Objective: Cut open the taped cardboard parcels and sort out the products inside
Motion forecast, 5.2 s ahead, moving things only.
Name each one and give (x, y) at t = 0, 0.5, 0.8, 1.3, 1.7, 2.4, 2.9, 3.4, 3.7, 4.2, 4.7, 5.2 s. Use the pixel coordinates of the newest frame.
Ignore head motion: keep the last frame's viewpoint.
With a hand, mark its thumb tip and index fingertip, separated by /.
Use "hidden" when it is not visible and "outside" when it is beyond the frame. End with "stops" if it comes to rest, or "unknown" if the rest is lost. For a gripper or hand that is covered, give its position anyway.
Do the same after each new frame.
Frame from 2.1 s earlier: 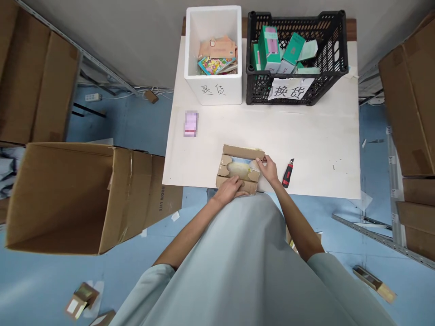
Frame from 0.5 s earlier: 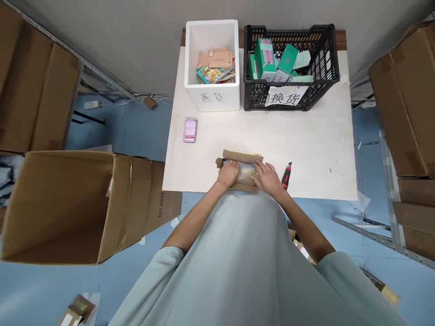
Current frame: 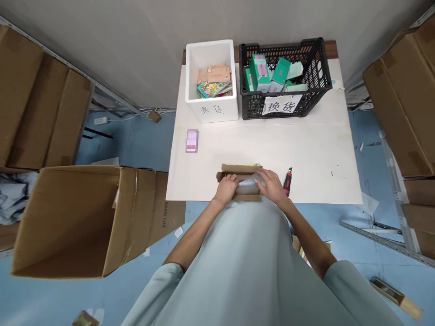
yellow children's book with blue spine: (247, 184) (239, 177) (235, 175) (236, 177) (225, 163) (235, 114) (250, 129) (232, 124) (230, 114) (236, 96) (244, 119) (240, 120)
white wrapping paper: (247, 184) (240, 177) (235, 174) (245, 180) (243, 178) (243, 183) stops
left hand: (233, 183)/(236, 186) (230, 177)/(236, 174) (229, 176)/(228, 162) (229, 174)/(229, 172) (202, 162)/(203, 158) (197, 134)/(198, 131) (217, 157)/(217, 154) (172, 130)/(181, 120) (216, 138)/(212, 128) (245, 138)/(236, 122) (222, 139)/(215, 124) (237, 143)/(228, 134)
right hand: (256, 179)/(255, 172) (245, 181)/(243, 171) (245, 176)/(242, 174) (255, 179)/(250, 177) (261, 180)/(256, 184) (268, 151)/(263, 146) (298, 101)/(267, 123) (255, 149)/(255, 136) (241, 150)/(249, 132) (228, 136)/(238, 116) (260, 115)/(252, 114) (245, 134)/(254, 116)

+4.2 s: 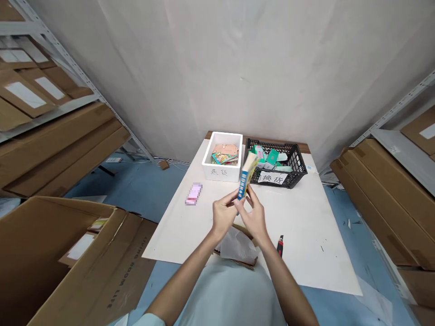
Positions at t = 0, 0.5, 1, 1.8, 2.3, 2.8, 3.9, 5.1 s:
yellow children's book with blue spine: (247, 176) (251, 192) (247, 190) (245, 196) (234, 233) (226, 160) stops
left hand: (250, 203)/(243, 190) (234, 201)/(229, 189) (243, 205)/(237, 197) (226, 203)/(224, 198) (219, 234)/(218, 225) (206, 175)/(202, 164) (230, 250)/(231, 236) unknown
right hand: (238, 199)/(245, 186) (261, 190)/(255, 187) (249, 200)/(255, 187) (259, 200)/(253, 192) (239, 227)/(236, 225) (239, 179)/(238, 173) (244, 255)/(254, 244) unknown

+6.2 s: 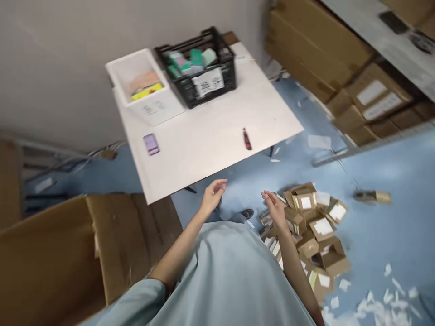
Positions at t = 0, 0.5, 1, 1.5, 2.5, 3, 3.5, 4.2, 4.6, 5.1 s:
taped cardboard parcel with white label: hidden hidden (132, 228) (132, 228) (132, 228) (134, 228) (102, 254) (29, 203) (155, 146) (171, 156)
left hand: (226, 188)/(227, 183) (136, 209)/(142, 204) (77, 246)/(87, 242) (96, 269)/(101, 267) (135, 236)/(137, 235) (142, 229)/(145, 233) (94, 263)/(93, 266) outside (145, 156)/(152, 151) (164, 167)/(171, 166)
right hand: (265, 194)/(263, 192) (166, 194)/(174, 192) (95, 218)/(111, 214) (67, 235)/(81, 231) (133, 219)/(135, 219) (141, 220)/(144, 219) (94, 248)/(101, 244) (50, 202)/(70, 191) (163, 159)/(172, 156) (157, 151)/(164, 151)

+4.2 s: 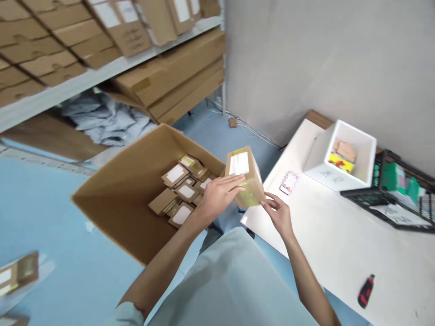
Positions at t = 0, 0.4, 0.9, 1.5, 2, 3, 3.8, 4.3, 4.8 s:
taped cardboard parcel with white label: (244, 177) (316, 216) (314, 233) (319, 230) stops
cardboard parcel with yellow tape and white labels: (192, 166) (192, 166) (192, 166) (192, 166) (192, 166) (188, 163) (184, 197) (191, 200) (197, 201)
left hand: (242, 186)/(247, 178) (325, 232)/(329, 231) (311, 242)/(313, 244) (181, 220)/(187, 215) (164, 213)/(167, 209) (195, 173)/(192, 168) (178, 189)/(181, 187) (185, 211)/(183, 212) (191, 206)/(191, 208)
right hand: (261, 201)/(262, 193) (327, 245)/(324, 240) (344, 249)/(335, 242) (214, 204)/(215, 203) (175, 192)/(176, 193) (196, 166)/(198, 162) (192, 186)/(191, 188) (196, 191)/(198, 193) (197, 193)/(201, 191)

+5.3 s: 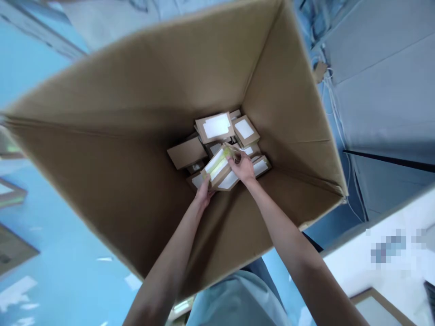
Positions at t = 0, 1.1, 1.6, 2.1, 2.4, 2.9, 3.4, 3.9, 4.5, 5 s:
cardboard parcel with yellow tape and white labels: (222, 168) (367, 308) (381, 322) stops
cardboard parcel with shiny tape and large white label: (215, 127) (215, 127) (215, 127) (215, 127) (215, 127) (215, 127) (214, 125) (228, 148) (374, 306) outside
left hand: (210, 169)/(214, 174) outside outside (282, 272)/(278, 256) (228, 228)/(226, 218) (208, 173)/(206, 170) unknown

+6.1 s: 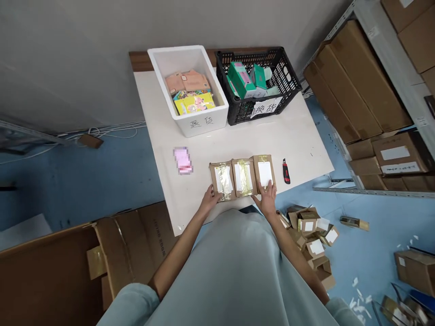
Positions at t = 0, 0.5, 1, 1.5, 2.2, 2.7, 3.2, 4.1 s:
taped cardboard parcel with white label: (264, 173) (273, 142) (278, 124) stops
cardboard parcel with yellow tape and white labels: (244, 177) (255, 150) (259, 132) stops
cardboard parcel with shiny tape and large white label: (223, 180) (239, 155) (243, 140) (245, 161) (243, 184) (247, 187) (242, 194) (238, 189)
left hand: (222, 192)/(212, 183) (243, 166)/(229, 161) (244, 148)/(237, 149) (242, 171)/(237, 171) (237, 195)/(235, 189) (235, 183)/(238, 179) (234, 211)/(229, 199) (226, 207)/(219, 197)
right hand: (252, 194)/(259, 180) (267, 163)/(267, 151) (271, 146)/(272, 131) (259, 172)/(258, 165) (251, 196)/(249, 189) unknown

